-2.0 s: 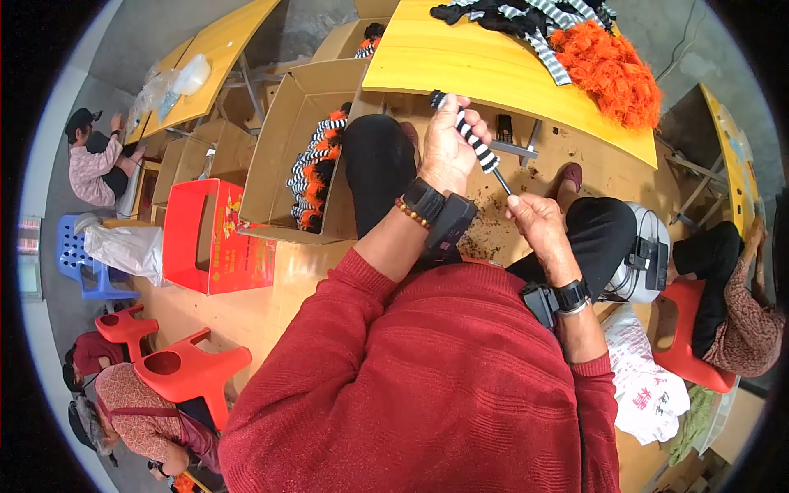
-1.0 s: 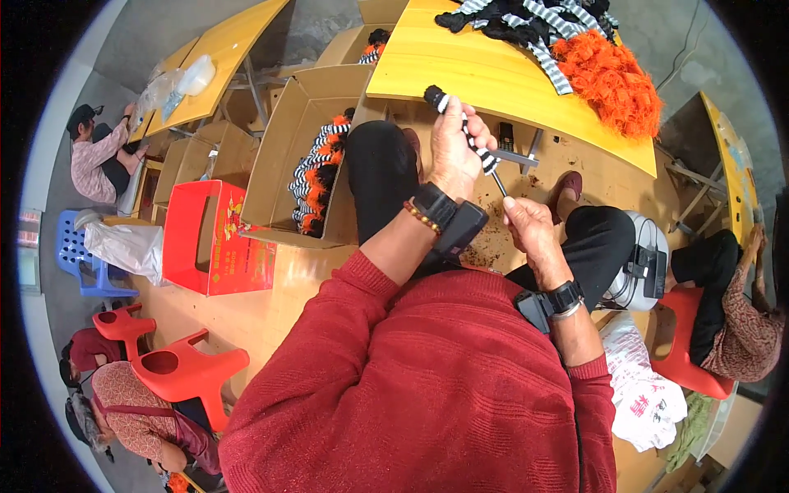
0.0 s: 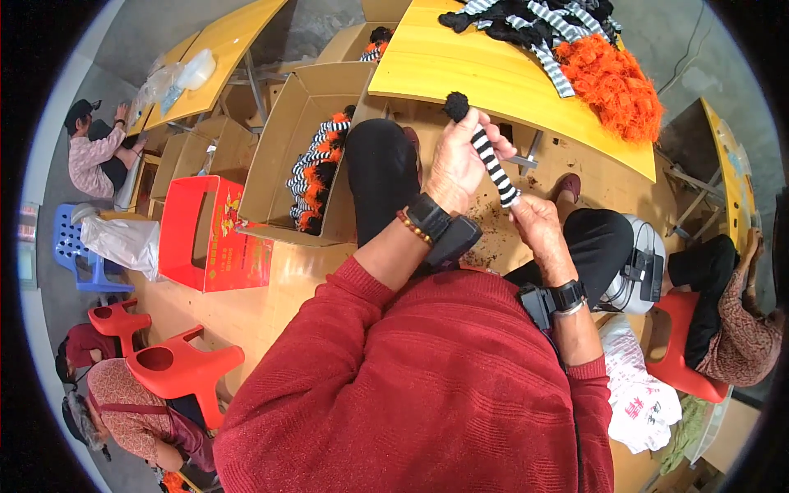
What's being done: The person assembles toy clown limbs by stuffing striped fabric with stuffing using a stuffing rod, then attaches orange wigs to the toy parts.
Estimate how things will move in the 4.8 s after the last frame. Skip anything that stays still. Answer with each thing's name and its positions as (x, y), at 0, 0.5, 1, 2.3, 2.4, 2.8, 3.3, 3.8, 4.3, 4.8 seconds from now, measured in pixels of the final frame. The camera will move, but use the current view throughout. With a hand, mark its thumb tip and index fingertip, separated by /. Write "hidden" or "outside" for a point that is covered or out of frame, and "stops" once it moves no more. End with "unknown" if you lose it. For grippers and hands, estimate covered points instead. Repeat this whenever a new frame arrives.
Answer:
black-and-white striped toy leg: (485, 150) (486, 154) (486, 150) (487, 149) (485, 144) (487, 156) (485, 151) (498, 152) (510, 152) (518, 158)
left hand: (471, 110)/(487, 123) (482, 115)/(490, 137) (470, 103)/(479, 112) (445, 90)/(471, 101) (451, 89)/(477, 102) (476, 106)/(485, 117) (450, 95)/(472, 103) (473, 115)/(480, 112) (483, 123)/(486, 118) (502, 132)/(502, 143)
right hand: (513, 202)/(511, 220) (516, 199)/(518, 215) (517, 203)/(516, 222) (509, 200)/(508, 218) (506, 195)/(505, 214) (508, 197)/(511, 214) (518, 204)/(516, 221) (518, 200)/(515, 219) (529, 200)/(524, 221) (525, 207)/(522, 225)

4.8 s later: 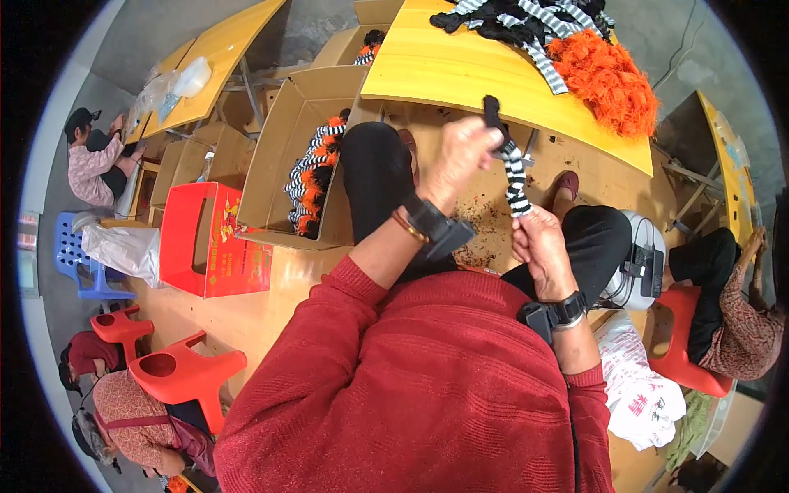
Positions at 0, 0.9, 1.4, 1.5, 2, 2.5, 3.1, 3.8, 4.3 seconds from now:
black-and-white striped toy leg: (512, 157) (493, 156) (494, 160) (495, 158) (493, 161) (483, 156) (488, 161) (498, 189) (496, 188)
left hand: (494, 131)/(495, 142) (477, 98)/(485, 108) (487, 117)/(495, 131) (487, 117)/(495, 129) (466, 95)/(476, 100) (458, 94)/(472, 106) (473, 110)/(484, 124) (478, 146)/(477, 157) (461, 138)/(472, 130)
right hand: (521, 205)/(518, 224) (515, 204)/(512, 222) (508, 197)/(505, 217) (511, 199)/(508, 219) (517, 207)/(513, 225) (511, 203)/(508, 223) (508, 202)/(506, 221) (548, 215)/(566, 226) (533, 230)/(538, 250)

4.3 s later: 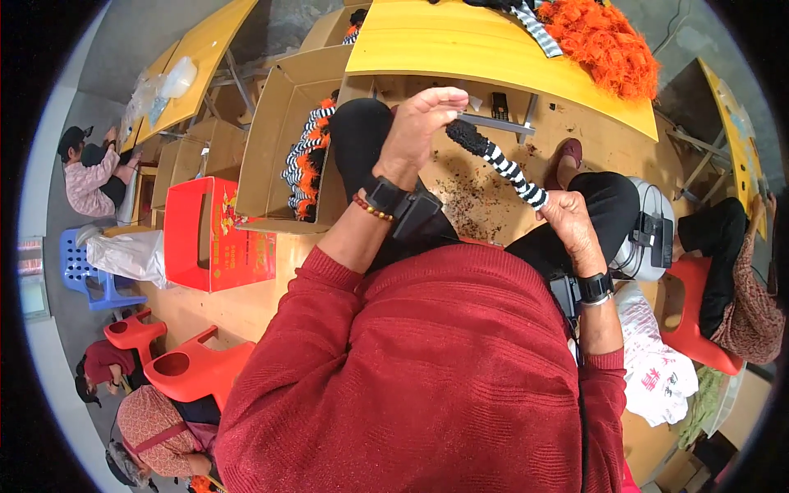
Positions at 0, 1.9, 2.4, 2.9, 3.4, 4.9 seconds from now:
black-and-white striped toy leg: (496, 157) (504, 119) (515, 98) (516, 115) (522, 128) (525, 124)
left hand: (454, 106)/(464, 97) (476, 67)/(484, 78) (473, 39)/(489, 58) (504, 68)/(512, 85) (508, 76)/(515, 93) (487, 94)/(490, 93)
right hand: (536, 198)/(543, 219) (540, 166)/(547, 183) (549, 157)/(552, 180) (532, 166)/(530, 190) (535, 173)/(532, 198) (548, 175)/(543, 195)

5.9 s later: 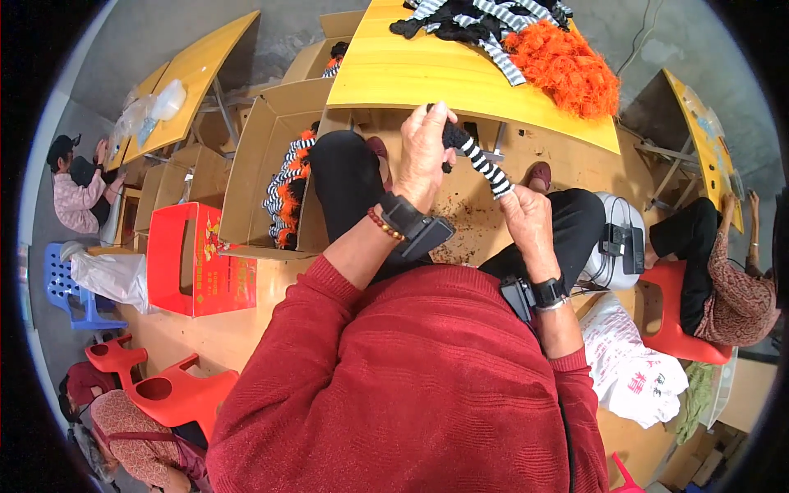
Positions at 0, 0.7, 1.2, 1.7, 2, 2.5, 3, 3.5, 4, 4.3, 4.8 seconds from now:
black-and-white striped toy leg: (469, 147) (373, 132) (413, 153) (433, 167) (450, 182) (435, 165) (452, 187) (457, 197) (445, 176) (441, 164) (443, 152)
thin dark stuffing rod: hidden (507, 137) (482, 73) (498, 89) stops
left hand: (439, 104)/(451, 120) (359, 96)/(371, 109) (407, 108)/(415, 123) (426, 119)/(431, 134) (443, 128)/(444, 139) (410, 128)/(413, 136) (418, 167)/(417, 164) (477, 178)/(482, 168) (458, 161)/(461, 158) (451, 145)/(456, 144) (454, 134)/(459, 132)
right hand: (497, 192)/(496, 211) (535, 174)/(540, 180) (507, 98)/(509, 99) (452, 136)/(448, 129) (443, 176)/(441, 178) (485, 186)/(485, 189) (492, 179)/(490, 186) (485, 178)/(491, 179) (510, 116)/(515, 118) (542, 64)/(544, 64) (546, 55)/(548, 54)

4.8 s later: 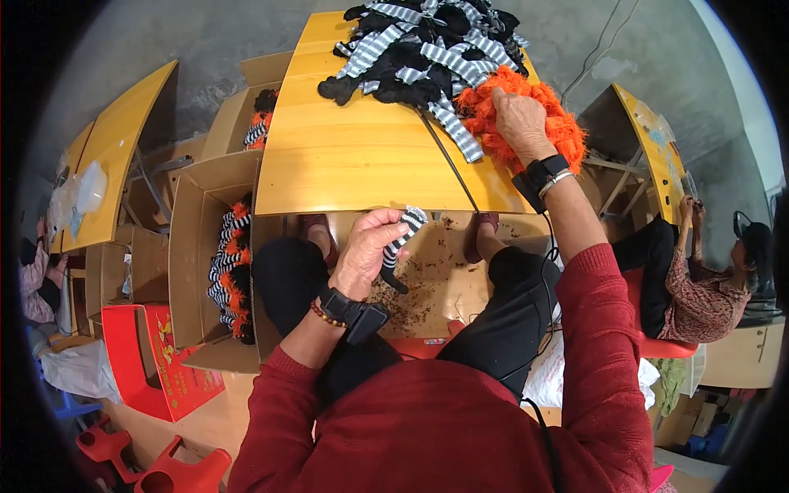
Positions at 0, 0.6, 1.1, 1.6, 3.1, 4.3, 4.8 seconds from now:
black-and-white striped toy leg: (393, 246) (427, 232) (472, 279) (454, 285) (426, 318) stops
fluffy orange yarn ring: hidden (492, 187) (483, 257) (467, 268) (445, 291) (444, 301) (447, 284)
left hand: (404, 224)/(408, 219) (444, 213)/(450, 203) (470, 279)/(471, 273) (457, 279)/(458, 260) (443, 298)/(442, 296) (440, 302)/(435, 298) (437, 287)/(439, 276)
right hand: (501, 104)/(502, 103) (506, 185)/(504, 191) (491, 238)/(488, 255) (480, 267)/(470, 275) (457, 289)/(449, 298) (446, 310)/(447, 309) (443, 295)/(454, 291)

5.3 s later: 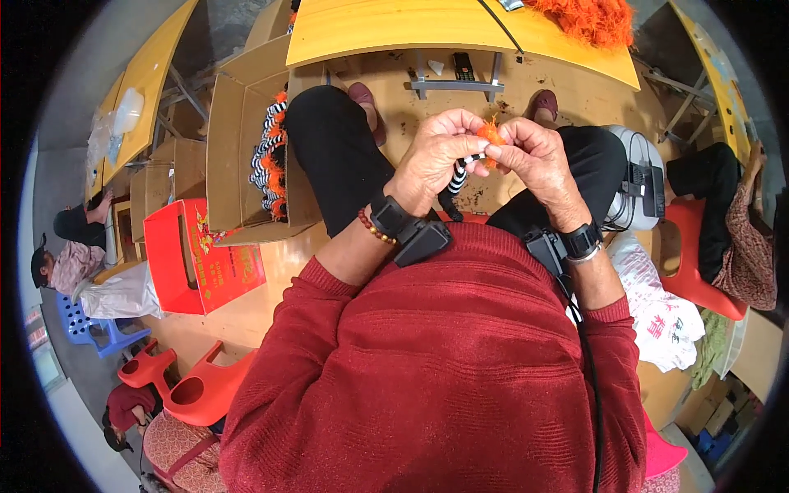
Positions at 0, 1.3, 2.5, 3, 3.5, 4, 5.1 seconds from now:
black-and-white striped toy leg: (460, 171) (475, 167) (473, 133) (500, 119) (493, 122) (489, 122) (495, 127)
fluffy orange yarn ring: (489, 137) (492, 116) (500, 123) (488, 131) (467, 131) (480, 148) (476, 153)
left hand: (484, 140)/(484, 130) (485, 123)/(480, 113) (469, 117)/(469, 115) (475, 127)/(481, 121) (453, 130)/(457, 129) (467, 142)/(475, 105) (477, 148)/(481, 151)
right hand: (491, 148)/(497, 150) (500, 131)/(513, 134) (518, 121)/(518, 127) (509, 127)/(508, 131) (542, 110)/(535, 112) (524, 95)/(517, 97) (540, 84)/(538, 77)

